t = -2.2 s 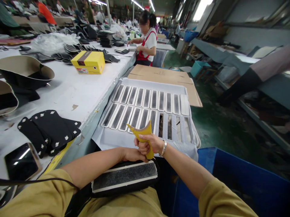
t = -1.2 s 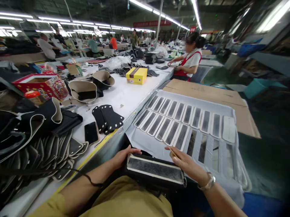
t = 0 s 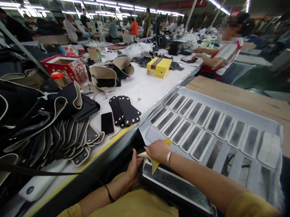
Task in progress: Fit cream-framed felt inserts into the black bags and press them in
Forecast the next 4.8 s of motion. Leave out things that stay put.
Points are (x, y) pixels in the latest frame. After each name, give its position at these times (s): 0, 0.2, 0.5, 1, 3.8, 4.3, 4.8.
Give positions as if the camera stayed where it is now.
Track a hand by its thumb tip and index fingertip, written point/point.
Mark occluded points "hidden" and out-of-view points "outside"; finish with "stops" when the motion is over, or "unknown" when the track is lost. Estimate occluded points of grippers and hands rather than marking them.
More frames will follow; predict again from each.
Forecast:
yellow plastic scraper: (156, 158) (155, 157) (155, 157) (154, 157) (144, 158) outside (219, 196)
black bag with cream-framed felt insert: (177, 190) (176, 189) (177, 189) (178, 186) (160, 198) (173, 192) (191, 201)
left hand: (136, 149)/(153, 158) (137, 151)/(153, 157) (140, 153)/(152, 156) (142, 161)/(146, 158) (141, 177)/(146, 154) (150, 181)/(156, 157) (160, 187)/(166, 164)
right hand: (144, 148)/(151, 151) (142, 149)/(149, 152) (142, 149)/(149, 152) (141, 152)/(148, 153) (137, 159)/(136, 154) (253, 196)/(239, 191) (214, 198)/(212, 191)

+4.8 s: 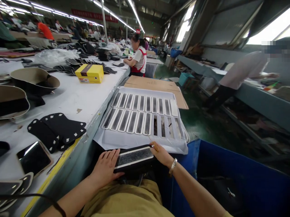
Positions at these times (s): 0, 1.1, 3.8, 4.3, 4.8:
yellow plastic scraper: (152, 146) (155, 146) hidden (161, 141) (161, 141)
black base panel with metal studs: hidden hidden hidden (109, 189) (122, 163)
left hand: (121, 171)/(119, 151) (116, 175)/(119, 150) unknown
right hand: (150, 149)/(150, 146) (147, 149)/(148, 154) unknown

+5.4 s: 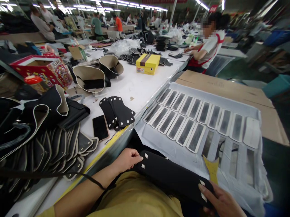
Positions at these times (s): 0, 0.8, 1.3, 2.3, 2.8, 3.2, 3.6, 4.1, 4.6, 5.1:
black bag with cream-framed felt insert: (170, 169) (172, 169) (171, 169) (158, 169) (156, 168) (156, 168) (155, 166) (156, 165) (157, 167) (163, 175)
left hand: (143, 157)/(139, 161) (142, 158)/(137, 161) (142, 158)/(138, 161) (177, 192)/(181, 182) (182, 191)/(189, 186) (188, 194)/(192, 187) (197, 202)/(203, 195) (199, 203)/(209, 199) (187, 197)/(205, 185) (162, 179)/(172, 158)
right hand: (198, 184)/(198, 186) (194, 183)/(198, 184) (195, 182)/(196, 184) (210, 192)/(212, 202) (213, 194)/(216, 205) (214, 194)/(215, 205) (208, 191)/(218, 203) (223, 204)/(221, 213) (210, 201)/(217, 206) (201, 206)/(196, 171)

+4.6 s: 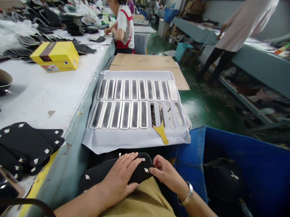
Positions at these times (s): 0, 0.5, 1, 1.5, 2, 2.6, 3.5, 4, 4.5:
black bag with cream-framed felt insert: (118, 165) (119, 163) (120, 164) (117, 169) (103, 174) (104, 170) (108, 171) (104, 174) (102, 177)
black base panel with metal studs: (118, 171) (120, 169) (122, 170) (119, 174) (105, 178) (105, 173) (110, 172) (106, 175) (104, 178)
left hand: (134, 181)/(142, 160) (107, 186)/(110, 157) (107, 185)/(111, 160) (101, 194)/(108, 164) (83, 204)/(90, 165) (88, 186)/(87, 166) (85, 176)/(87, 166) (60, 181)/(83, 166) (73, 186)/(81, 168)
right hand: (150, 169)/(155, 168) (144, 179)/(135, 151) (136, 177)/(131, 157) (136, 181)/(129, 156) (123, 184)/(118, 161) (106, 182)/(111, 158) (90, 187)/(98, 166) (85, 172)/(97, 167) (85, 173)/(96, 168)

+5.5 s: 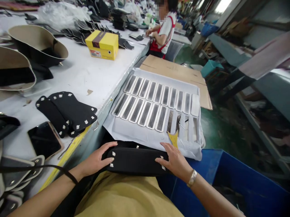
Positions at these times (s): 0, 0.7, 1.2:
left hand: (113, 158)/(118, 144) (112, 160)/(116, 145) (114, 159)/(115, 151)
right hand: (156, 158)/(158, 144) (161, 165)/(156, 153) (166, 159)/(161, 152)

